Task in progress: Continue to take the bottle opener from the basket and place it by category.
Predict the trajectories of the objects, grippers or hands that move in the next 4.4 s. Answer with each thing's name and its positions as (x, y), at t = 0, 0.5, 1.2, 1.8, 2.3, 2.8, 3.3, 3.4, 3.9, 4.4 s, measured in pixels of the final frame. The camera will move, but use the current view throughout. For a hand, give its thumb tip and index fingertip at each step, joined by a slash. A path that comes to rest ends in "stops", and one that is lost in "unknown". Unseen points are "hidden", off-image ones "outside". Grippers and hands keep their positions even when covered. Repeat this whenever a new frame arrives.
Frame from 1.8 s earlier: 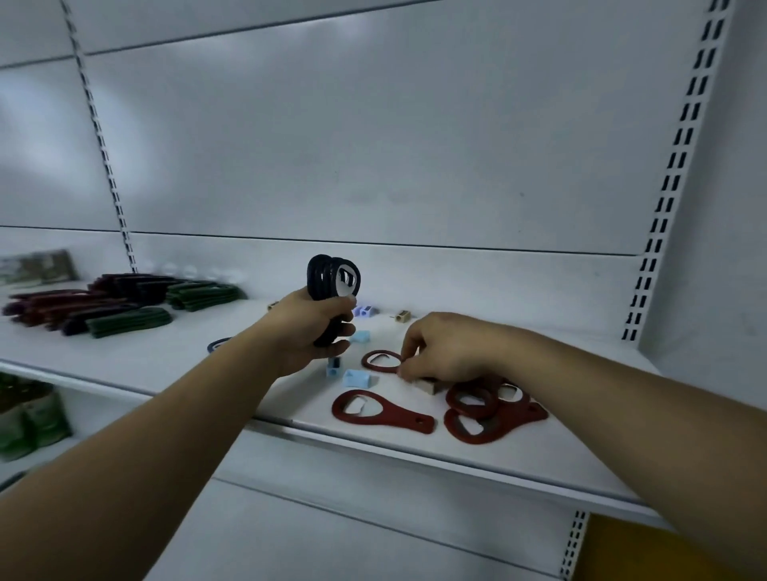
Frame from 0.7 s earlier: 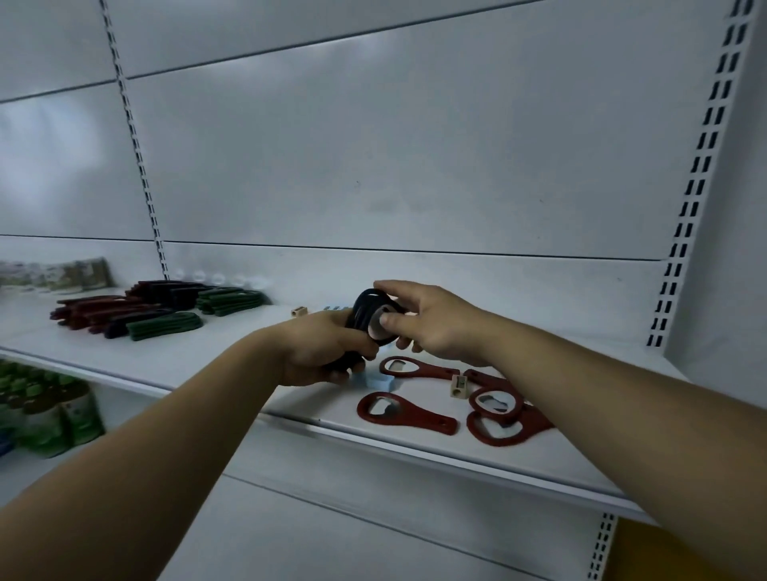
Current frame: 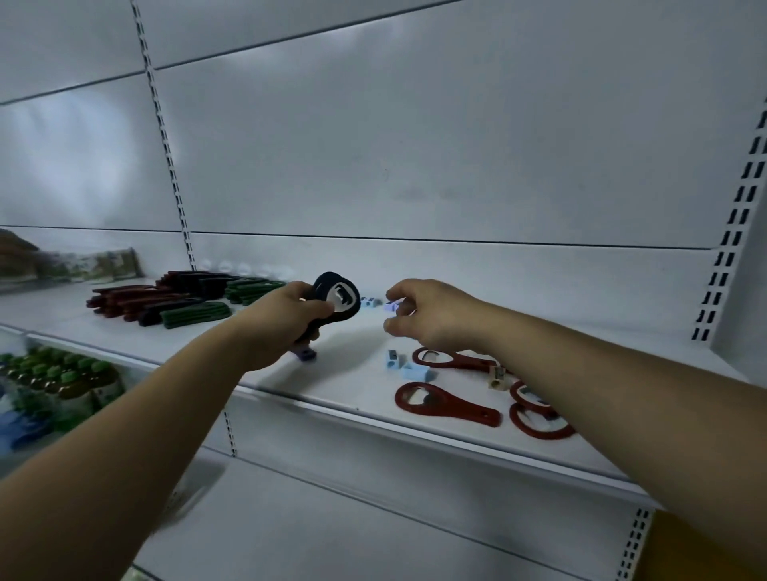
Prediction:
stack of black bottle openers: (330, 302) (240, 325) (245, 326) (278, 304) (291, 293) (294, 293) (285, 296) stops
red bottle opener: hidden hidden hidden hidden hidden hidden hidden hidden (564, 383) (586, 376)
red bottle opener: (532, 398) (532, 398) (532, 398) (532, 398) (532, 398) (532, 398) (532, 398) (532, 398) (532, 398) (548, 388)
left hand: (328, 306)/(329, 306) (232, 318)/(227, 295) (230, 313)/(232, 320) (259, 305)/(261, 299) (267, 293)/(274, 294) (270, 297)/(281, 292) (302, 314)/(315, 292) (325, 327)/(339, 303) (548, 383)/(524, 347) (573, 380)/(562, 374)
right hand: (379, 320)/(383, 293) (245, 332)/(294, 317) (268, 326)/(284, 317) (277, 324)/(293, 314) (275, 326)/(292, 324) (267, 326)/(294, 317) (333, 304)/(360, 294) (369, 307)/(398, 296) (574, 360)/(583, 347) (599, 364)/(584, 363)

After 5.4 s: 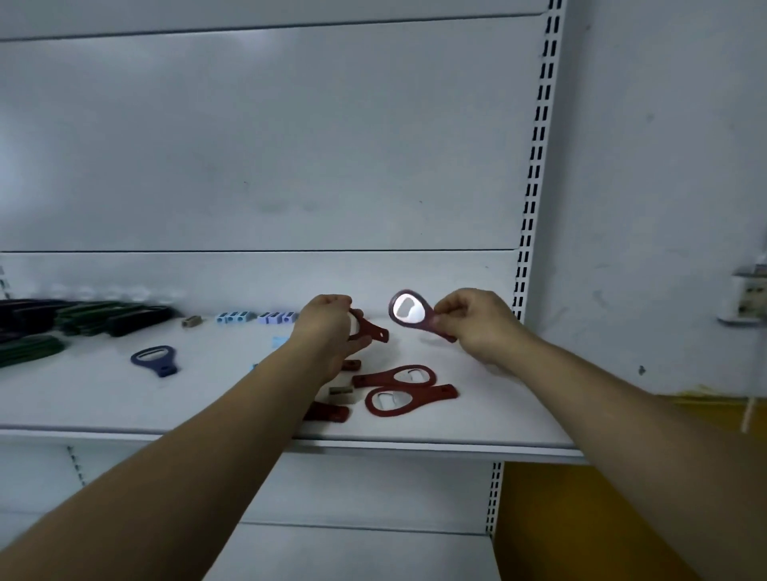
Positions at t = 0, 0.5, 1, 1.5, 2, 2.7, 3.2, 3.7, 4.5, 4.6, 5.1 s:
red bottle opener: (324, 412) (324, 412) (324, 412) (324, 412) (324, 412) (324, 412) (324, 412) (324, 412) (321, 398) (319, 398) (324, 319)
red bottle opener: (350, 364) (350, 364) (350, 364) (350, 364) (350, 364) (350, 364) (350, 364) (328, 344) (291, 325) (293, 326) (325, 343)
red bottle opener: (411, 399) (411, 399) (411, 399) (411, 399) (411, 399) (408, 375) (350, 316) (271, 327) (292, 328) (295, 328) (327, 344)
red bottle opener: (395, 377) (389, 377) (402, 312) (387, 331) (373, 311) (352, 327) (347, 331) (264, 329) (284, 329) (287, 330) (318, 346)
red bottle opener: (419, 315) (363, 319) (370, 319) (362, 321) (366, 329) (352, 328) (346, 332) (264, 330) (284, 332) (287, 332) (317, 347)
red bottle opener: (364, 328) (363, 322) (370, 321) (362, 324) (367, 331) (354, 330) (349, 334) (268, 332) (288, 334) (291, 334) (323, 349)
left hand: (344, 297)/(343, 301) (339, 313)/(346, 295) (342, 313)/(357, 299) (332, 319)/(351, 298) (339, 316)/(354, 305) (326, 323)/(340, 306) (337, 312)/(346, 285) (238, 314)/(256, 305) (260, 313)/(273, 303) (267, 311)/(275, 305) (303, 303)/(314, 307)
right hand: (425, 317)/(432, 315) (391, 376)/(403, 369) (410, 310)/(404, 288) (411, 333)/(376, 323) (380, 297)/(384, 289) (402, 381)/(405, 373) (364, 299)/(366, 305) (344, 348)/(346, 352) (309, 389)/(322, 388) (310, 401)/(322, 389) (329, 314)/(334, 316)

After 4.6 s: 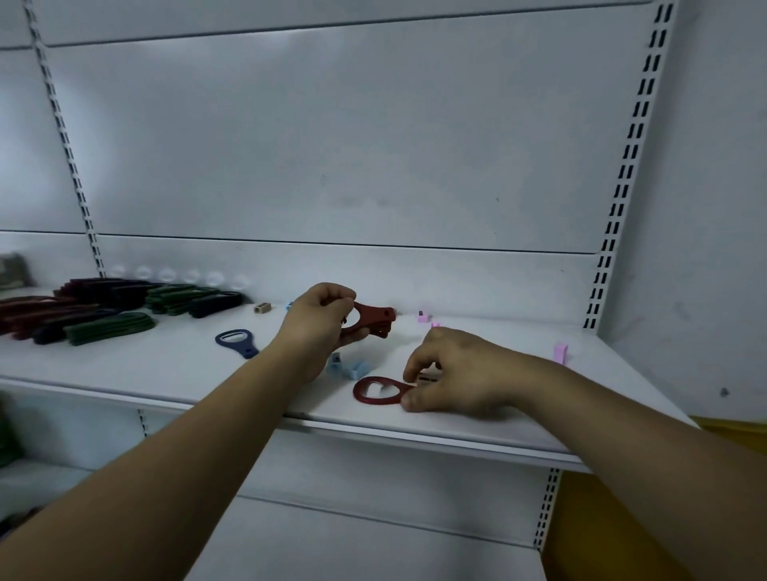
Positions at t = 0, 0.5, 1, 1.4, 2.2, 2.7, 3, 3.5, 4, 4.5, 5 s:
red bottle opener: (397, 392) (403, 314) (389, 328) (309, 334) (106, 318) (60, 296) (40, 289) (41, 296) (99, 283) (145, 322) (138, 321)
red bottle opener: (369, 319) (404, 338) (397, 333) (304, 343) (67, 320) (22, 297) outside (1, 296) (66, 285) (120, 323) (118, 323)
red bottle opener: (369, 321) (403, 339) (390, 335) (308, 342) (98, 321) (53, 300) (32, 293) (35, 299) (95, 287) (141, 325) (135, 324)
red bottle opener: (369, 322) (403, 341) (390, 337) (308, 345) (99, 324) (53, 302) (31, 295) (34, 302) (94, 289) (141, 327) (135, 325)
red bottle opener: (369, 325) (403, 342) (390, 340) (308, 347) (99, 326) (53, 304) (31, 297) (34, 304) (94, 292) (141, 328) (135, 326)
red bottle opener: (369, 327) (403, 344) (390, 342) (308, 350) (99, 329) (53, 306) (31, 299) (34, 306) (93, 294) (140, 331) (135, 327)
left hand: (346, 303)/(355, 297) (386, 297)/(396, 301) (374, 309)/(384, 311) (284, 315)/(299, 313) outside outside outside outside outside outside outside
right hand: (395, 394)/(401, 384) (410, 309)/(416, 312) (400, 335)/(390, 300) (313, 352)/(302, 308) (99, 323)/(119, 319) (49, 301)/(72, 304) (42, 296)/(40, 301) (46, 302)/(33, 309) (85, 286)/(98, 295) (130, 327)/(153, 327) (122, 316)/(145, 332)

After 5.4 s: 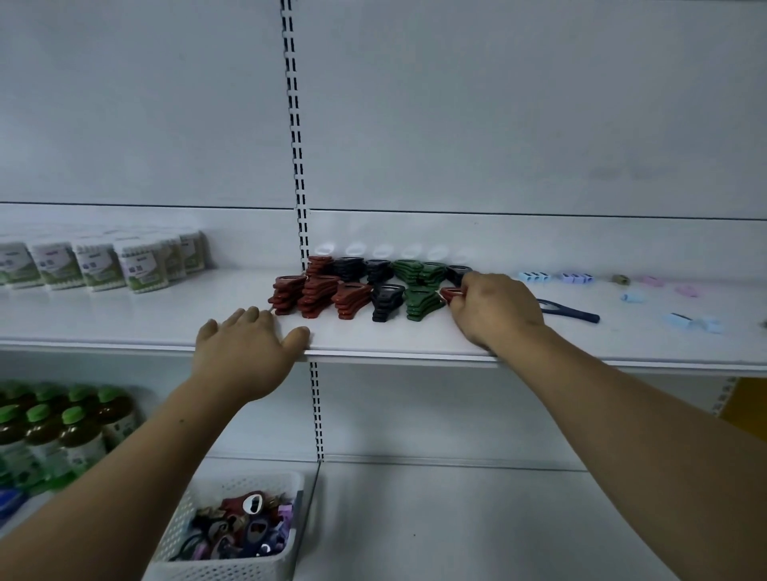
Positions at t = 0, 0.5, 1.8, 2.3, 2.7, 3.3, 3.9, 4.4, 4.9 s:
light blue pencil sharpener: (679, 321) (679, 321) (679, 321) (679, 321) (679, 321) (663, 315) (662, 319) (649, 318) (652, 321)
light blue pencil sharpener: (711, 326) (711, 326) (711, 326) (711, 326) (711, 326) (709, 313) (676, 321) (659, 321) (664, 324)
light blue pencil sharpener: (632, 298) (632, 298) (632, 298) (632, 298) (632, 298) (632, 298) (632, 298) (670, 322) (679, 323)
left hand: (301, 326)/(271, 335) (300, 324)/(271, 332) (410, 304)/(385, 278) (665, 358)/(607, 322) (662, 334)/(608, 295) (689, 323)/(673, 310) (707, 329)/(676, 300) (685, 329)/(664, 314) (692, 326)/(658, 320)
right hand: (462, 286)/(470, 290) (449, 301)/(460, 295) (490, 297)/(508, 266) (700, 345)/(693, 312) (724, 328)/(710, 311) (711, 314)/(712, 303) (681, 285)/(644, 270) (686, 321)/(661, 315) (707, 306)/(684, 308)

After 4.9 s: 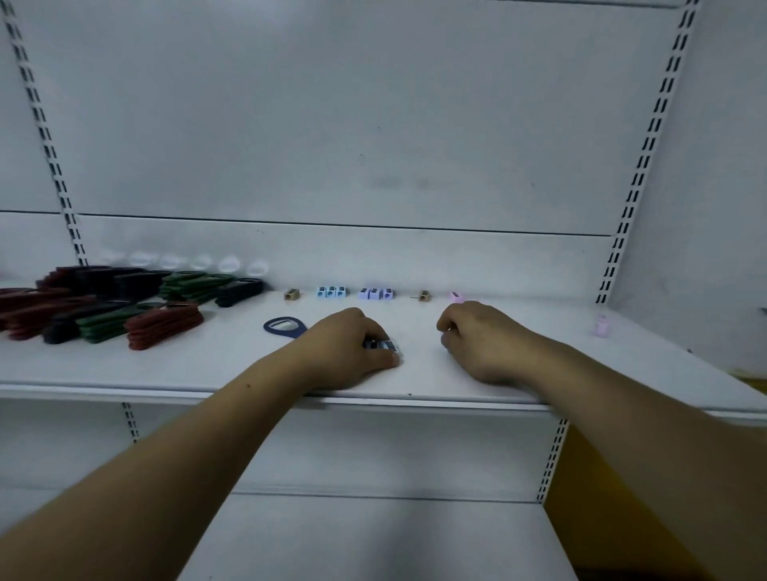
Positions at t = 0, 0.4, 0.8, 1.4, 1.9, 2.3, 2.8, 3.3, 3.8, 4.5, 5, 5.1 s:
light blue pencil sharpener: (373, 344) (372, 345) (373, 346) (377, 348) (403, 345) (398, 345) (395, 346) (367, 344) (352, 350) stops
light blue pencil sharpener: (388, 347) (389, 348) (389, 349) (391, 348) (413, 346) (410, 346) (406, 347) (378, 344) (367, 347) stops
light blue pencil sharpener: (427, 346) (431, 347) (435, 349) (415, 350) (422, 348) (421, 350) (419, 351) (388, 347) (384, 346) (378, 345) stops
tan pencil sharpener: (506, 349) (506, 349) (506, 349) (506, 349) (467, 343) (441, 331) (434, 328) stops
pink pencil sharpener: (477, 308) (477, 308) (477, 308) (477, 308) (477, 308) (477, 315) (477, 324) (448, 337) (470, 352) (464, 348) stops
pink pencil sharpener: (457, 297) (457, 297) (457, 297) (457, 297) (457, 297) (457, 297) (457, 297) (457, 297) (457, 297) (462, 306) (478, 350) (479, 349)
pink pencil sharpener: (602, 326) (602, 326) (602, 326) (602, 326) (602, 326) (602, 326) (602, 326) (602, 326) (602, 326) (602, 326) (574, 333) (568, 334)
left hand: (403, 351)/(391, 342) (404, 355)/(393, 343) (405, 355)/(393, 340) (408, 355)/(397, 335) (430, 354)/(424, 334) (429, 354)/(412, 342) (428, 355)/(413, 341) (398, 357)/(384, 346) (488, 355)/(469, 324) (481, 352)/(472, 337) (490, 350)/(464, 325) (492, 351)/(469, 329)
right hand: (444, 327)/(437, 328) (421, 335)/(419, 338) (433, 331)/(425, 330) (496, 326)/(490, 298) (462, 342)/(444, 329) (437, 323)/(442, 313) (472, 325)/(466, 323) (441, 340)/(428, 333) (483, 349)/(470, 321) (468, 306)/(456, 301) (515, 328)/(504, 284) (565, 315)/(569, 289)

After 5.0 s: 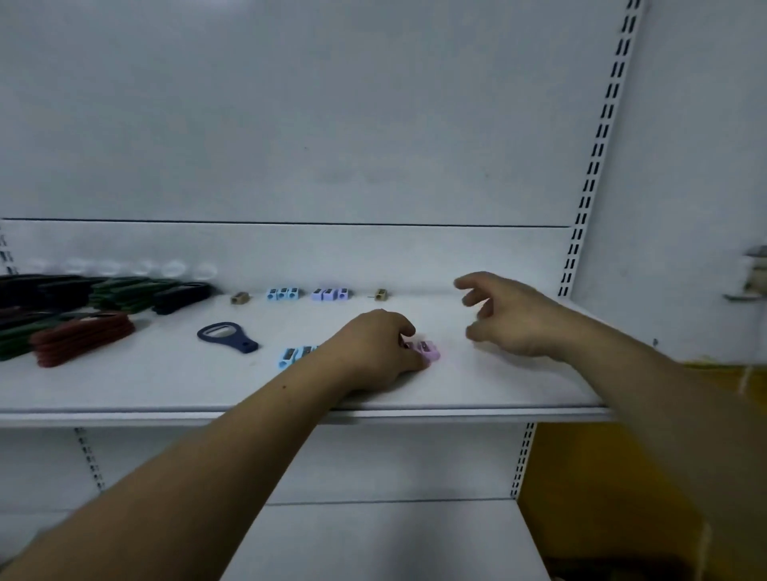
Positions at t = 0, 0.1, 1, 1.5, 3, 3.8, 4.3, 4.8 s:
light blue pencil sharpener: (288, 358) (288, 358) (288, 358) hidden (321, 323) hidden hidden hidden
light blue pencil sharpener: (306, 353) (306, 353) (306, 353) hidden (332, 326) hidden hidden hidden
light blue pencil sharpener: (319, 351) (319, 351) (319, 351) hidden (342, 331) hidden hidden hidden
tan pencil sharpener: (381, 329) (381, 329) (381, 329) (381, 329) (381, 329) (398, 329) (423, 340) hidden
tan pencil sharpener: (381, 295) (381, 295) (381, 295) (381, 295) (381, 295) (380, 312) (391, 337) hidden
pink pencil sharpener: (411, 347) (412, 345) (414, 348) (411, 352) (424, 292) (422, 295) stops
pink pencil sharpener: (428, 351) (428, 350) (429, 351) (426, 349) (433, 288) (432, 293) stops
pink pencil sharpener: (526, 328) (520, 330) (453, 349) (439, 348) hidden hidden (439, 297) (439, 297)
left hand: (436, 351)/(413, 325) (437, 353)/(419, 329) (438, 351)/(422, 336) (385, 350)/(377, 311) (340, 328)/(347, 313) (356, 310)/(373, 288) (393, 341)/(403, 337) (399, 346)/(398, 342)
right hand: (465, 326)/(455, 281) (519, 310)/(525, 283) (447, 354)/(442, 339) (417, 358)/(406, 317) (419, 292)/(414, 277) (381, 343)/(377, 335) (419, 342)/(425, 336) (415, 333)/(396, 325)

